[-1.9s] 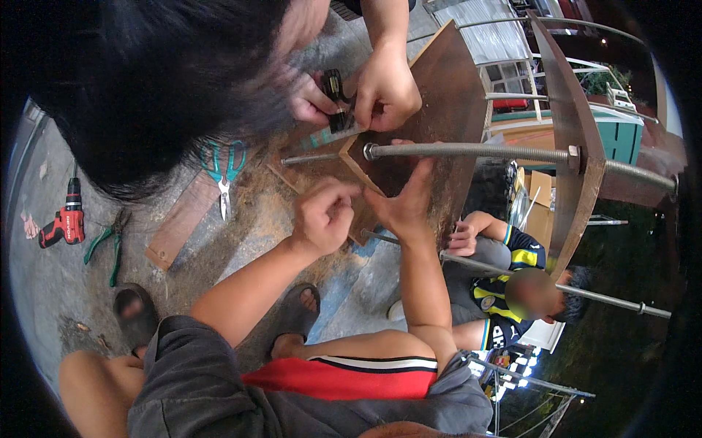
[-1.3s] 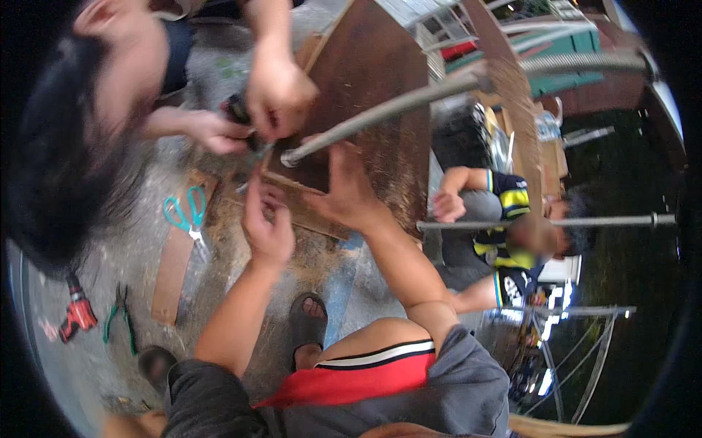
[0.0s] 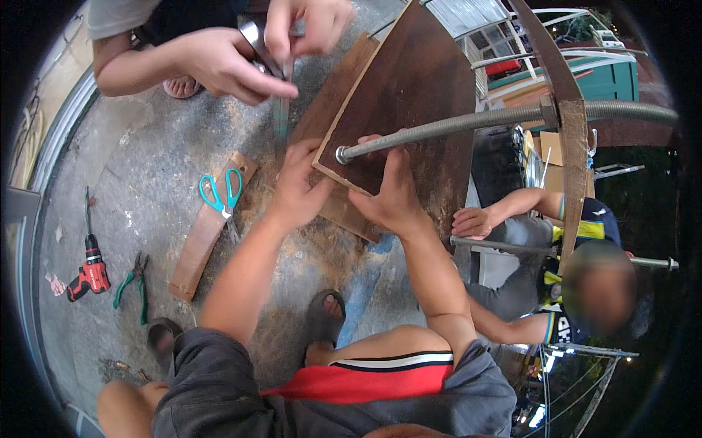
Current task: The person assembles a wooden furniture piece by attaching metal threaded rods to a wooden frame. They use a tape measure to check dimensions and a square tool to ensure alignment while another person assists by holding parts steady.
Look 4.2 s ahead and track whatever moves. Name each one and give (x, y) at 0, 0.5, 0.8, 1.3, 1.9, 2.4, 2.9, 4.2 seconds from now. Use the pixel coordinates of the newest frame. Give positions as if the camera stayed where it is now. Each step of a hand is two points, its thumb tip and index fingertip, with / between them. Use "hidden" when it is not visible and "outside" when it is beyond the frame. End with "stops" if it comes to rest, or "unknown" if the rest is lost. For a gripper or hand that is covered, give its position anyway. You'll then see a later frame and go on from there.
combination square with steel ruler and black head: (274, 68) (274, 68) (274, 68) (274, 68) (274, 68) (324, 145) (285, 186) (279, 206)
left hand: (325, 172)/(328, 155) (319, 171)/(328, 151) (323, 168)/(329, 152) (326, 118)/(332, 84) (575, 316)/(587, 259) (471, 274)/(471, 269) (426, 260)/(424, 255) (417, 267)/(410, 271)
right hand: (355, 187)/(388, 131) (354, 191)/(370, 137) (348, 188)/(360, 142) (389, 255)/(405, 239) (524, 305)/(530, 302) (425, 286)/(421, 276) (413, 274)/(419, 258) (423, 285)/(415, 292)

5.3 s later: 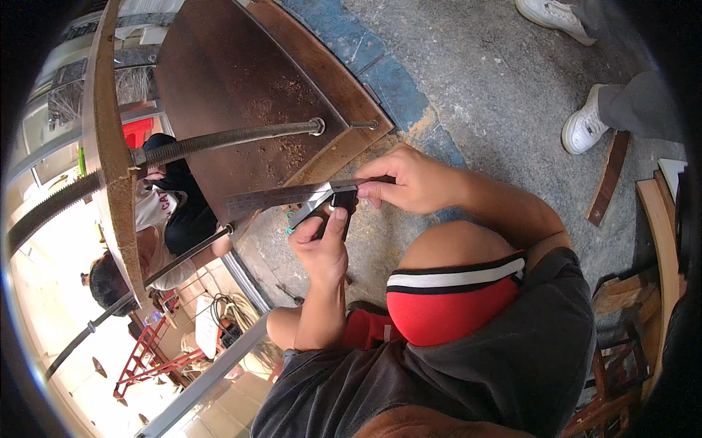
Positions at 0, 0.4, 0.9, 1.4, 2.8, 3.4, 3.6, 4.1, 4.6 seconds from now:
combination square with steel ruler and black head: (325, 195) (325, 200) (341, 166) (335, 156) (332, 170) (337, 168) (337, 167) (335, 177) (366, 179)
left hand: (338, 212)/(340, 222) (345, 205)/(341, 201) (365, 158)/(350, 158) (372, 139)/(361, 132) (368, 143)/(360, 136) (372, 144)/(363, 134) (371, 143)/(363, 134) (371, 144)/(364, 138) (377, 144)/(368, 138)
right hand: (364, 194)/(367, 197) (367, 186)/(366, 180) (386, 134)/(381, 138) (385, 128)/(384, 131) (387, 135)/(389, 136) (389, 133)/(391, 134) (390, 131)/(392, 133) (346, 118)/(334, 123) (317, 124)/(299, 127)

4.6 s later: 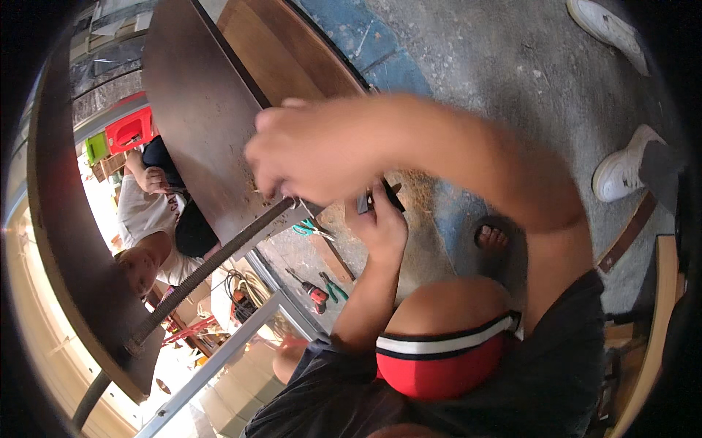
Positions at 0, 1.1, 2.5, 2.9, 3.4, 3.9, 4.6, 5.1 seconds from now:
combination square with steel ruler and black head: (367, 197) (354, 168) (360, 168) (364, 169) (363, 173) (365, 170) (359, 174) (360, 160)
right hand: (295, 190)/(277, 188) (272, 189)/(267, 183) (294, 173)/(257, 177) (292, 187)/(256, 186) (274, 161)/(262, 151) (284, 173)/(249, 145) (380, 160)/(380, 154) (403, 122)/(402, 122)

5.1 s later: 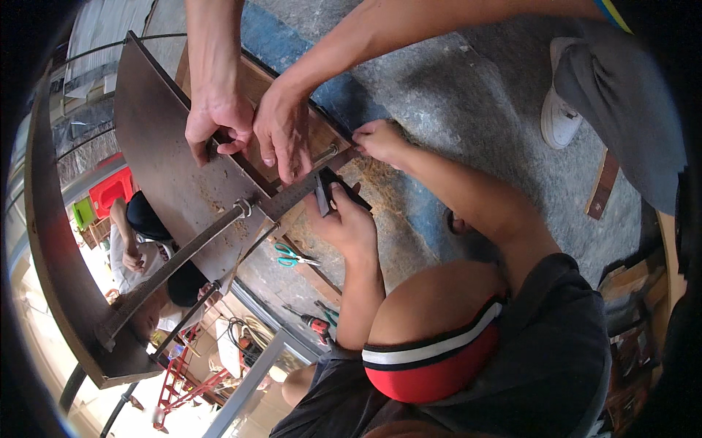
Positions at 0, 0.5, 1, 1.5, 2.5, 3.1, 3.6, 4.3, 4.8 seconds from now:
combination square with steel ruler and black head: (318, 181) (320, 187) (309, 196) (297, 213) (289, 225) (287, 226) (287, 226) (287, 225) (293, 219)
left hand: (332, 184)/(319, 175) (342, 189)/(327, 179) (326, 200)/(313, 191) (313, 213)/(302, 206) (307, 222)/(295, 211) (305, 222)/(299, 215) (305, 223)/(300, 217) (306, 223)/(298, 213) (314, 215)/(303, 204)
right hand: (353, 138)/(353, 139) (355, 144)/(352, 143) (351, 147)/(348, 145) (346, 155)/(344, 157) (332, 166)/(332, 171) stops

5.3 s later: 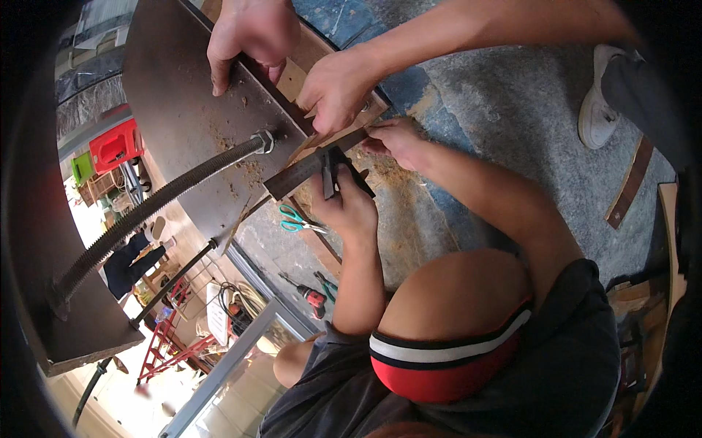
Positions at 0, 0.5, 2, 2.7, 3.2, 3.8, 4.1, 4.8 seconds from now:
combination square with steel ruler and black head: (321, 164) (322, 160) (307, 167) (356, 199) (382, 289) stops
left hand: (341, 167)/(331, 154) (343, 165)/(333, 154) (335, 169)/(340, 155) (402, 209)/(392, 190) (237, 187)/(243, 161) (242, 176)/(242, 159) (240, 180)/(241, 161) (240, 181)/(241, 165)
right hand: (366, 129)/(365, 132) (367, 127)/(365, 128) (322, 174)/(308, 156) (292, 201)/(272, 173) (285, 205)/(265, 188) (320, 131)/(308, 108) (314, 144)/(321, 135) (337, 139)/(339, 118)

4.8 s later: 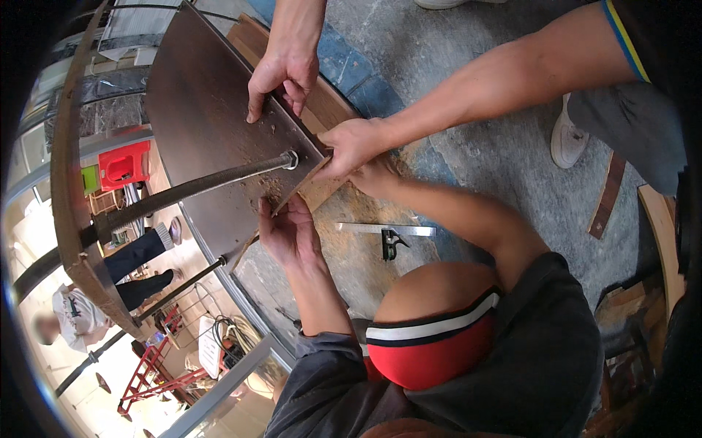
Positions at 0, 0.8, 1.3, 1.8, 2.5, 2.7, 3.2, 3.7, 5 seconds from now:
combination square with steel ruler and black head: (388, 233) (397, 244) (361, 244) (319, 212) (325, 199) (325, 195) (326, 196) (326, 198) (343, 189)
left hand: (258, 206)/(260, 191) (384, 254)/(378, 232) (377, 257)/(356, 228) (338, 224)/(317, 204) (339, 214)/(319, 193) (340, 207)/(328, 192) (343, 208)/(328, 188) (343, 207)/(329, 190) (357, 198)/(338, 180)
right hand: (339, 178)/(341, 160) (414, 241)/(409, 233) (333, 236)/(341, 237) (340, 203)/(343, 203) (363, 178)/(360, 179) (365, 169)/(362, 170) (364, 172)/(363, 170) (364, 176)/(361, 176) (376, 168)/(372, 165)

